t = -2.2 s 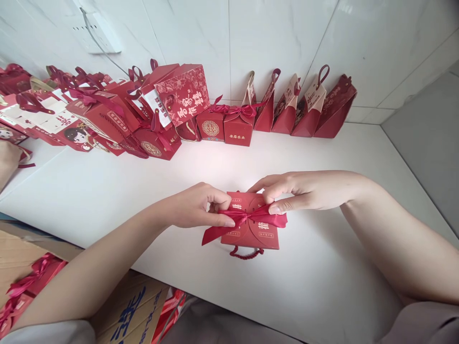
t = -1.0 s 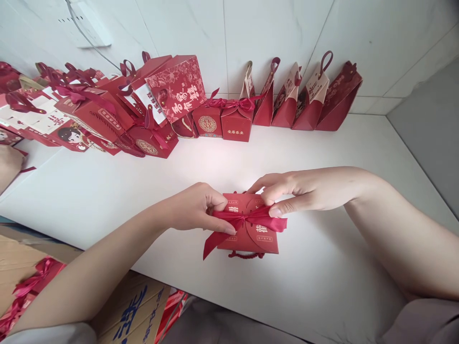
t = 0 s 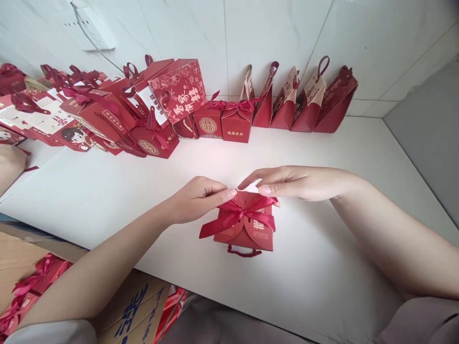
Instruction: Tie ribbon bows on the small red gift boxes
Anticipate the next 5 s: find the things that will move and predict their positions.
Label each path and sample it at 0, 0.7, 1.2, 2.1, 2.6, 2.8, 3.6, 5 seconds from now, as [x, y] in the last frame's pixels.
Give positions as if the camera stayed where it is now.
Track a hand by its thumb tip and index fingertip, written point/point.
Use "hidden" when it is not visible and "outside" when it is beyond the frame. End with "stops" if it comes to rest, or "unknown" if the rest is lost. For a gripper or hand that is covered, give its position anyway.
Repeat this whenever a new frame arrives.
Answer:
red gift box with ribbon bow and rope handles: [245, 222] [243, 220] [245, 219] [249, 221] [251, 221] [251, 221] [255, 212] [236, 174]
left hand: [238, 196]/[213, 209] [244, 223]/[213, 209] [221, 221]/[205, 226] [223, 234]/[199, 231] [212, 254]/[209, 233] [220, 252]/[226, 178] [237, 251]/[227, 155] [227, 194]/[217, 139]
right hand: [259, 195]/[257, 209] [259, 202]/[272, 200] [259, 207]/[271, 215] [269, 212]/[281, 208] [270, 207]/[271, 206] [269, 207]/[271, 205] [292, 201]/[293, 211] outside

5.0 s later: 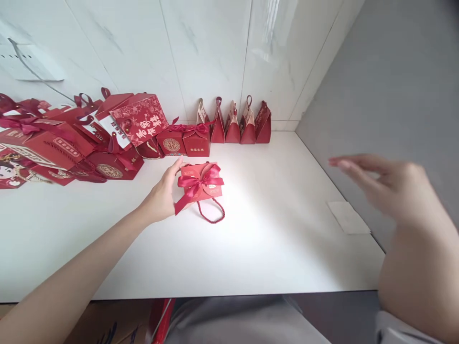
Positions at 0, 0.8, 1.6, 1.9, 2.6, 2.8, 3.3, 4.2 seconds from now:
red gift box with ribbon bow and rope handles: [200, 183] [212, 179] [205, 170] [206, 170] [205, 164] [204, 161] [203, 161] [198, 160]
left hand: [196, 201]/[181, 157] [199, 192]/[198, 152] unknown
right hand: [339, 173]/[335, 173] [260, 202]/[259, 168] [216, 181]/[216, 148] [216, 181]/[216, 149] [217, 167]/[212, 154] [217, 165]/[212, 154] [217, 165]/[216, 155] [213, 171]/[214, 154]

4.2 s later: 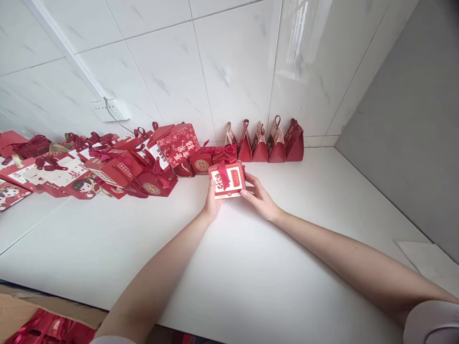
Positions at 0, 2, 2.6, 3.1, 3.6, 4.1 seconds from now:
red gift box with ribbon bow and rope handles: [227, 179] [234, 179] [236, 178] [238, 186] [237, 194] [236, 186]
left hand: [212, 177]/[228, 174] [212, 178]/[244, 187] [233, 192]/[222, 174] [216, 183]/[215, 176] [211, 181]/[212, 187] [203, 194]/[201, 195]
right hand: [242, 190]/[243, 172] [252, 183]/[251, 166] [257, 174]/[251, 175] [256, 178]/[257, 178] [260, 177]/[260, 175] [272, 163]/[269, 165]

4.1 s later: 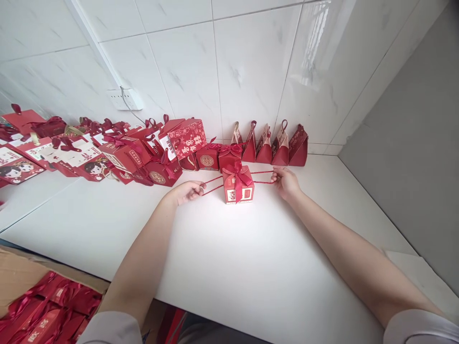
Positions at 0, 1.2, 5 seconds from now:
red gift box with ribbon bow and rope handles: [238, 183] [233, 198] hidden
left hand: [205, 187]/[204, 188] [228, 213]/[244, 176] unknown
right hand: [275, 165]/[272, 167] [256, 179]/[257, 180] [254, 194]/[254, 195]

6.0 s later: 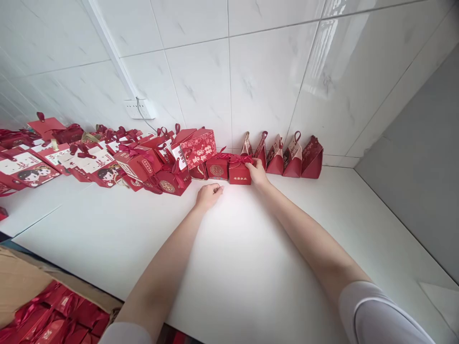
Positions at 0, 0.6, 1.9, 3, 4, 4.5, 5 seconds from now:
small red gift box with gold lettering and ribbon bow: [239, 177] [237, 179] [255, 237] [254, 234] [262, 238] stops
left hand: [223, 187]/[220, 192] [213, 177]/[217, 183] [244, 228]/[235, 234] unknown

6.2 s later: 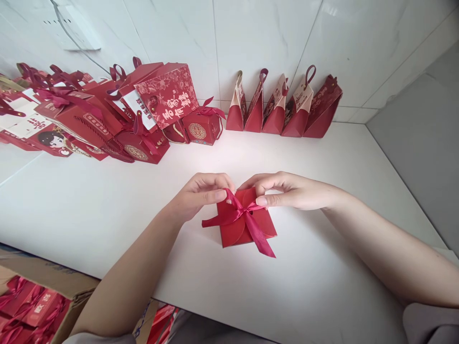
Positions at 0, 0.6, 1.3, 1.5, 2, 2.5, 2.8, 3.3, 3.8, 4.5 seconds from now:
left hand: [230, 194]/[227, 204] [233, 192]/[233, 197] [222, 209]/[218, 204] [220, 216]/[215, 206] [216, 207]/[220, 194] [222, 197]/[219, 188] [218, 210]/[217, 197] [215, 192]/[224, 185] [220, 202]/[221, 201] [211, 208]/[222, 212]
right hand: [258, 204]/[269, 211] [258, 204]/[270, 210] [267, 202]/[287, 215] [266, 245]/[300, 262] [263, 242]/[305, 254] [265, 237]/[290, 252] [269, 235]/[293, 250] [272, 241]/[298, 252] [272, 241]/[296, 254] [261, 229]/[280, 241]

